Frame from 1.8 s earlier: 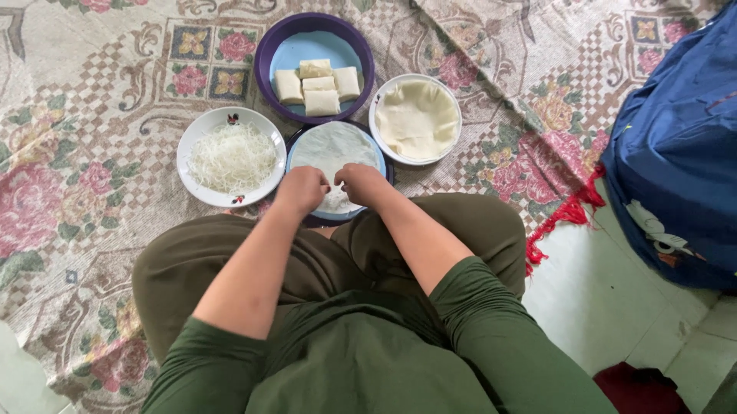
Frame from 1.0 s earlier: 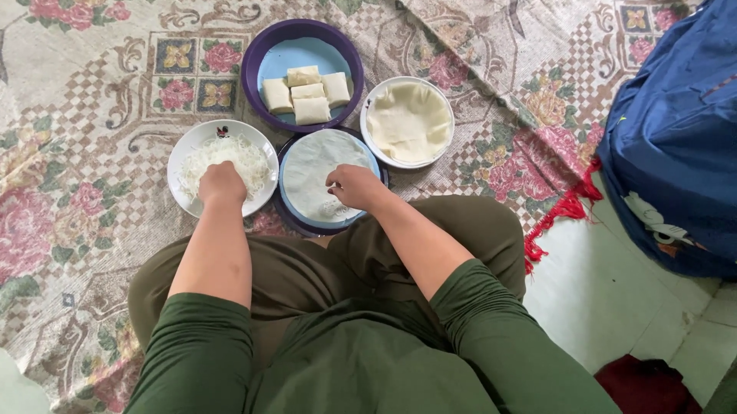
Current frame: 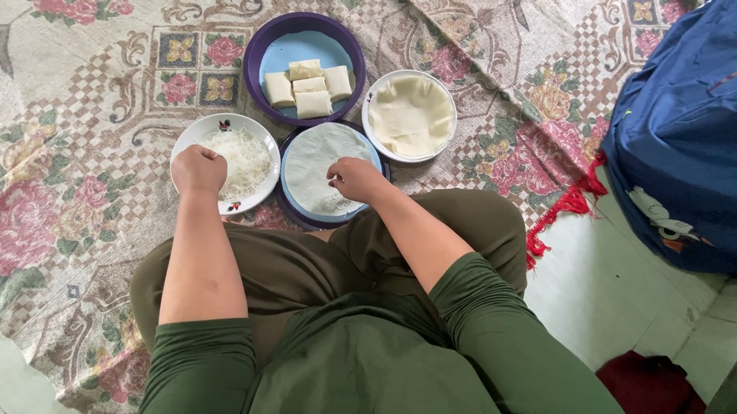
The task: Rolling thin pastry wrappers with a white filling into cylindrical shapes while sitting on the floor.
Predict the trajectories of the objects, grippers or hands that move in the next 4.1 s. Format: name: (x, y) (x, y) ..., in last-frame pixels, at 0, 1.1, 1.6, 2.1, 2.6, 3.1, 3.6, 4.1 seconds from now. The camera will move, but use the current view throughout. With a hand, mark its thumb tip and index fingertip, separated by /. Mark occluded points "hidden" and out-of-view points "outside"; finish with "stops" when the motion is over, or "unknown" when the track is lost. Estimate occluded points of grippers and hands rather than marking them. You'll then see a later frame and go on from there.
left hand: (213, 162)/(215, 164) (224, 131)/(220, 132) (332, 180)/(332, 177) (333, 192)/(331, 192) (325, 197)/(323, 198) (313, 197)/(319, 188) (325, 205)/(324, 196) (337, 210)/(324, 182)
right hand: (332, 181)/(330, 178) (332, 178)/(328, 175) (357, 197)/(328, 168) (348, 199)/(338, 189) (352, 189)/(343, 184) (336, 195)/(329, 191) (337, 193)/(329, 192) (354, 197)/(345, 181)

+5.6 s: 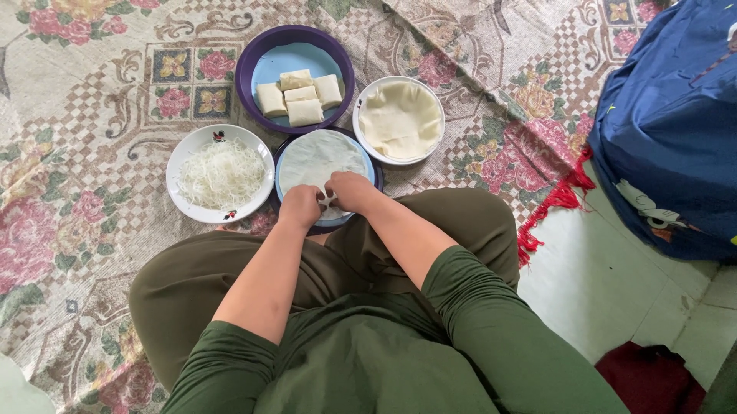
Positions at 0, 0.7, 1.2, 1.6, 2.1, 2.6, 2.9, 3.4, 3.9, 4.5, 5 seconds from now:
left hand: (320, 208)/(321, 200) (323, 200)/(323, 203) (240, 172)/(242, 171) (222, 189)/(207, 182) (220, 182)/(218, 183) (215, 165)/(215, 163) (202, 153)/(203, 148) (271, 165)/(277, 161) (316, 202)/(319, 200) (323, 215)/(316, 196) (323, 216)/(315, 209)
right hand: (333, 203)/(332, 195) (334, 204)/(331, 194) (329, 202)/(327, 189) (327, 194)/(326, 185) (327, 193)/(327, 186) (324, 191)/(323, 185) (324, 189)/(322, 183) (333, 180)/(324, 169) (342, 200)/(331, 193) (334, 213)/(328, 192) (335, 212)/(331, 193)

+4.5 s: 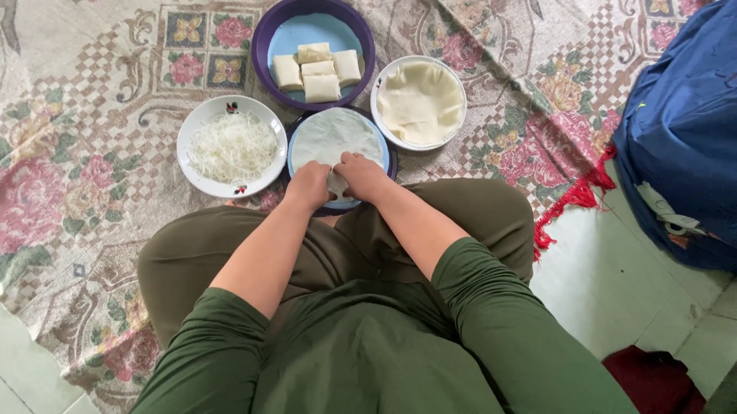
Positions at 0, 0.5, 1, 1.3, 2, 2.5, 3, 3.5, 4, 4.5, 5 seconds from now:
left hand: (335, 195)/(328, 175) (335, 195)/(327, 188) (339, 199)/(328, 178) (338, 198)/(330, 181) (323, 182)/(324, 169) (326, 180)/(326, 179) (251, 156)/(252, 159) (252, 161)/(249, 166) (249, 159)/(248, 162) (219, 144)/(229, 142) (204, 116)/(203, 116)
right hand: (346, 194)/(341, 172) (347, 192)/(344, 173) (342, 192)/(341, 173) (345, 188)/(342, 177) (350, 178)/(343, 175) (347, 174)/(341, 170) (344, 179)/(342, 169) (341, 176)/(339, 169) stops

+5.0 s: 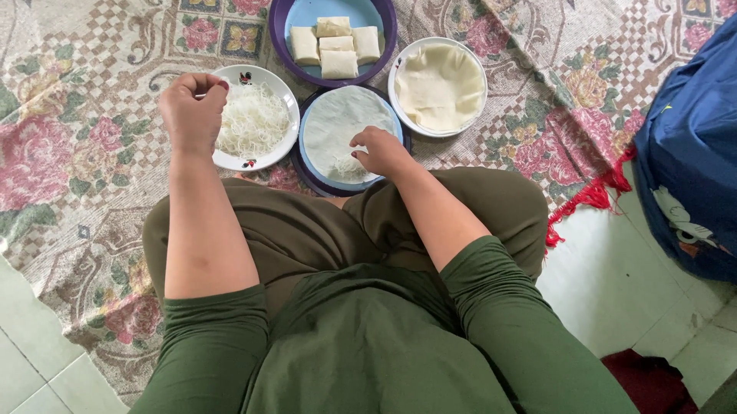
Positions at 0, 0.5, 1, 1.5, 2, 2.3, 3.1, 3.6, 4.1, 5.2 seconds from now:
left hand: (222, 87)/(221, 87) (307, 112)/(314, 107) (340, 166)/(341, 167) (333, 168)/(334, 168) (324, 170)/(329, 162) (340, 176)/(340, 159) (342, 178)/(340, 164) (336, 171)/(330, 156) (263, 148)/(258, 149) (253, 137)/(247, 141)
right hand: (358, 155)/(354, 147) (364, 137)/(362, 131) (365, 151)/(360, 145) (354, 176)/(350, 158) (362, 168)/(356, 155) (354, 186)/(350, 157) (356, 171)/(357, 162) (357, 166)/(357, 157) (355, 160)/(355, 153) (354, 158)/(353, 152)

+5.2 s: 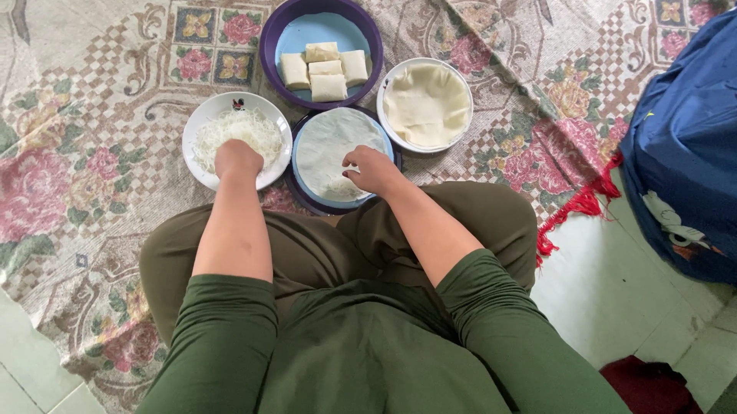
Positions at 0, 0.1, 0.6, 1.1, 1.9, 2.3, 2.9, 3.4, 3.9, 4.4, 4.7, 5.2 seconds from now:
left hand: (248, 156)/(242, 160) (237, 153)/(233, 156) (203, 120)/(211, 120) (250, 99)/(257, 100) (338, 178)/(335, 183) (342, 179)/(346, 183) (333, 195)/(334, 177) (327, 197)/(330, 177) (333, 192)/(337, 178) (338, 191)/(333, 174) (330, 183)/(325, 177) (336, 175)/(332, 174)
right hand: (347, 173)/(346, 167) (346, 171)/(346, 166) (345, 169)/(344, 163) (349, 158)/(348, 152) (358, 172)/(352, 169) (363, 171)/(357, 168) (355, 200)/(348, 173) (353, 190)/(349, 173) (351, 185)/(349, 182) (351, 172)/(347, 172) (357, 168)/(352, 166) (353, 178)/(351, 173)

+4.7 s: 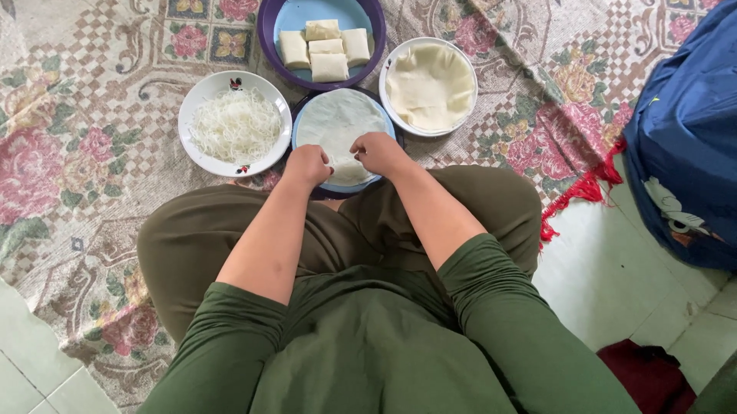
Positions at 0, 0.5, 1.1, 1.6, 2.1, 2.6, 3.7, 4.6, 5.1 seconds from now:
light blue plate with pastry wrapper: (343, 140) (343, 140) (343, 140) (343, 140) (343, 140) (343, 140) (347, 143) (347, 162) (350, 165)
dark purple round tray: (336, 197) (336, 197) (336, 197) (336, 197) (336, 197) (336, 197) (355, 191) (343, 191) (343, 191)
left hand: (330, 171)/(325, 165) (337, 163)/(332, 162) (360, 168)/(356, 171) (379, 173)/(376, 177) (383, 194)/(377, 196) (363, 209)/(355, 213) (315, 169)/(305, 155) (331, 124)/(326, 106) (348, 117)/(337, 96)
right hand: (358, 155)/(353, 154) (354, 166)/(352, 161) (360, 160)/(360, 158) (377, 164)/(370, 164) (373, 169)/(370, 169) (384, 159)/(380, 158) (387, 140)/(386, 126) (398, 137)/(396, 124) (400, 144)/(397, 126)

